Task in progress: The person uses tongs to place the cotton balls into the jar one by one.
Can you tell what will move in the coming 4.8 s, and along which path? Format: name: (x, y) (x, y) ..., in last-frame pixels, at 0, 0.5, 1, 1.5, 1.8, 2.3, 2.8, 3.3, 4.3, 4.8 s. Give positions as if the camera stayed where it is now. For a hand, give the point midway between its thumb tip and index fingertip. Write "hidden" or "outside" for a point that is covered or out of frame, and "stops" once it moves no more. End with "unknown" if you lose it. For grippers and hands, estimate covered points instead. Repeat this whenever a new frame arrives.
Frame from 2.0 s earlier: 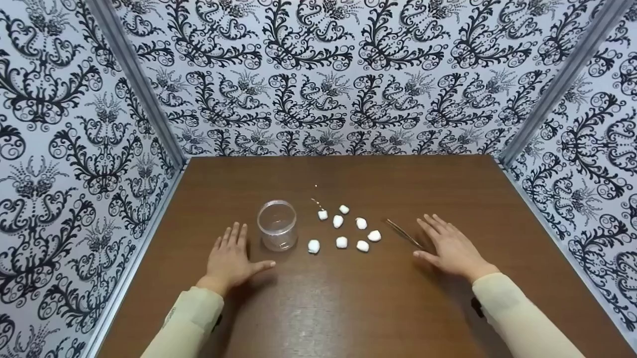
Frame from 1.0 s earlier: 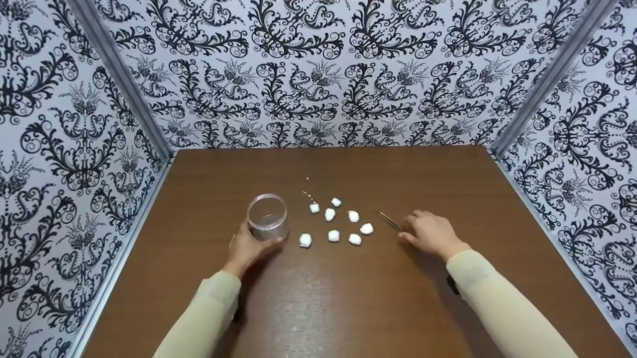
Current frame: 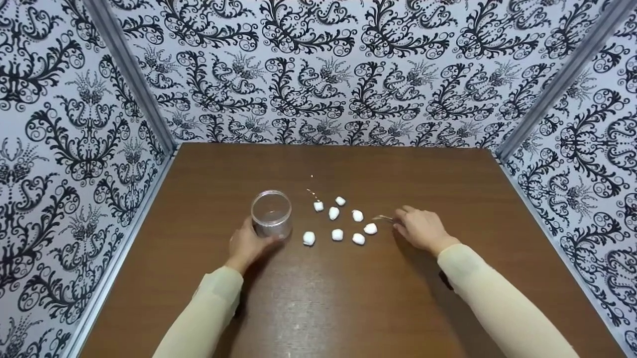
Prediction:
metal tweezers: (386, 218) (389, 225) (385, 227) (385, 223) (386, 221) (377, 215) (338, 193) (297, 198) (364, 217) (375, 232)
white cotton ball: (370, 229) (370, 229) (370, 229) (371, 228) (371, 225) (363, 220) (325, 197) (282, 203) (285, 229) (285, 229)
right hand: (399, 227) (401, 232) (397, 233) (397, 229) (399, 227) (390, 220) (351, 198) (309, 201) (373, 222) (389, 238)

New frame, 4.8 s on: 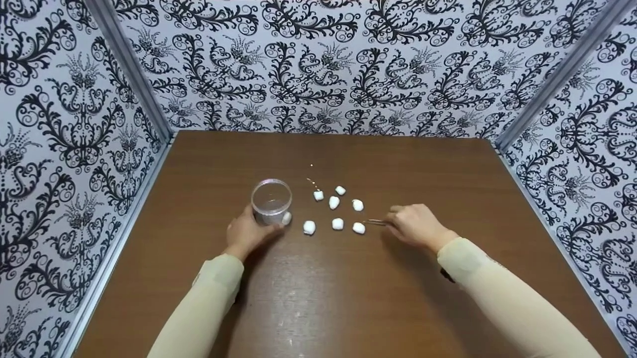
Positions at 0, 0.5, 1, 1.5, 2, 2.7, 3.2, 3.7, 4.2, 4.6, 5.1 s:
metal tweezers: (376, 222) (377, 227) (373, 229) (373, 227) (375, 220) (354, 201) (309, 182) (295, 196) (299, 193) (345, 200) (362, 214)
white cotton ball: (358, 228) (358, 228) (358, 228) (359, 227) (360, 221) (341, 201) (295, 183) (281, 198) (265, 204) stops
right hand: (390, 228) (389, 234) (384, 235) (385, 234) (388, 227) (367, 206) (324, 188) (309, 201) (314, 199) (352, 203) (373, 219)

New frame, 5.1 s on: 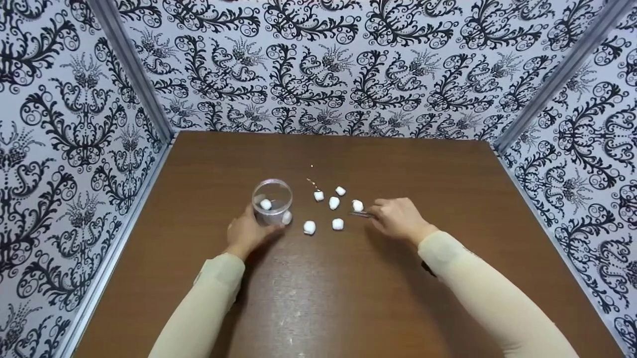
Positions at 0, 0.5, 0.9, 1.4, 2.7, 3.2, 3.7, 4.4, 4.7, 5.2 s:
metal tweezers: (362, 214) (360, 219) (352, 224) (351, 226) (358, 214) (330, 192) (298, 192) (298, 195) (309, 193) (346, 216)
white cotton ball: (337, 224) (337, 224) (337, 224) (338, 224) (344, 213) (314, 190) (284, 192) (279, 202) stops
right hand: (373, 219) (371, 226) (365, 231) (364, 232) (370, 220) (342, 198) (311, 197) (311, 201) (321, 199) (356, 221)

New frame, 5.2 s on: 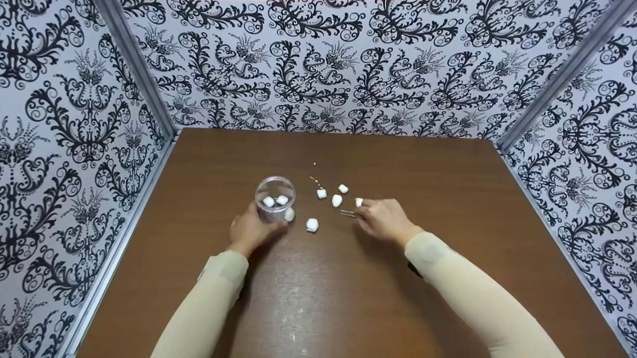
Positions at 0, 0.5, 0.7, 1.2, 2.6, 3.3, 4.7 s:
metal tweezers: (349, 214) (345, 221) (339, 222) (329, 225) (341, 216) (334, 193) (313, 190)
white cotton ball: (312, 225) (312, 225) (312, 225) (312, 225) (327, 214) (319, 191) (282, 208)
right hand: (359, 219) (356, 227) (351, 228) (338, 231) (353, 222) (345, 200) (324, 194)

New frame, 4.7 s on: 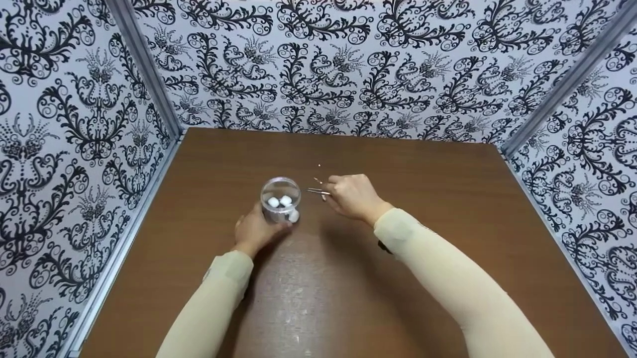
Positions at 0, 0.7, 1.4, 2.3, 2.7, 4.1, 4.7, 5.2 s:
metal tweezers: (318, 191) (378, 202) (377, 206) (376, 207) (378, 204) (306, 191) (302, 200) (305, 200)
white cotton ball: (365, 205) (365, 205) (365, 205) (364, 205) (366, 203) (291, 190) (288, 202) (289, 202)
right hand: (330, 196) (391, 209) (388, 214) (388, 215) (390, 212) (318, 197) (317, 205) (319, 205)

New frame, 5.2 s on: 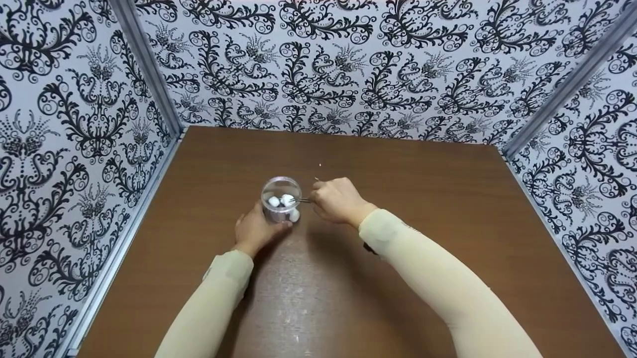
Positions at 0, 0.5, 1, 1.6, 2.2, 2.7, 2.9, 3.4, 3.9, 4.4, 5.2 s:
metal tweezers: (306, 200) (309, 194) (354, 193) (365, 200) (367, 201) (359, 200) (355, 202) (353, 204) (356, 202) (361, 199) (337, 186)
white cotton ball: (290, 202) (281, 220) stops
white cotton ball: (342, 202) (342, 202) (342, 202) (342, 202) (342, 202) (342, 202) (342, 202) (342, 202) (344, 201) (349, 199) (322, 185)
right hand: (319, 205) (324, 198) (364, 197) (376, 206) (377, 207) (371, 208) (367, 208) (364, 210) (367, 207) (372, 204) (348, 191)

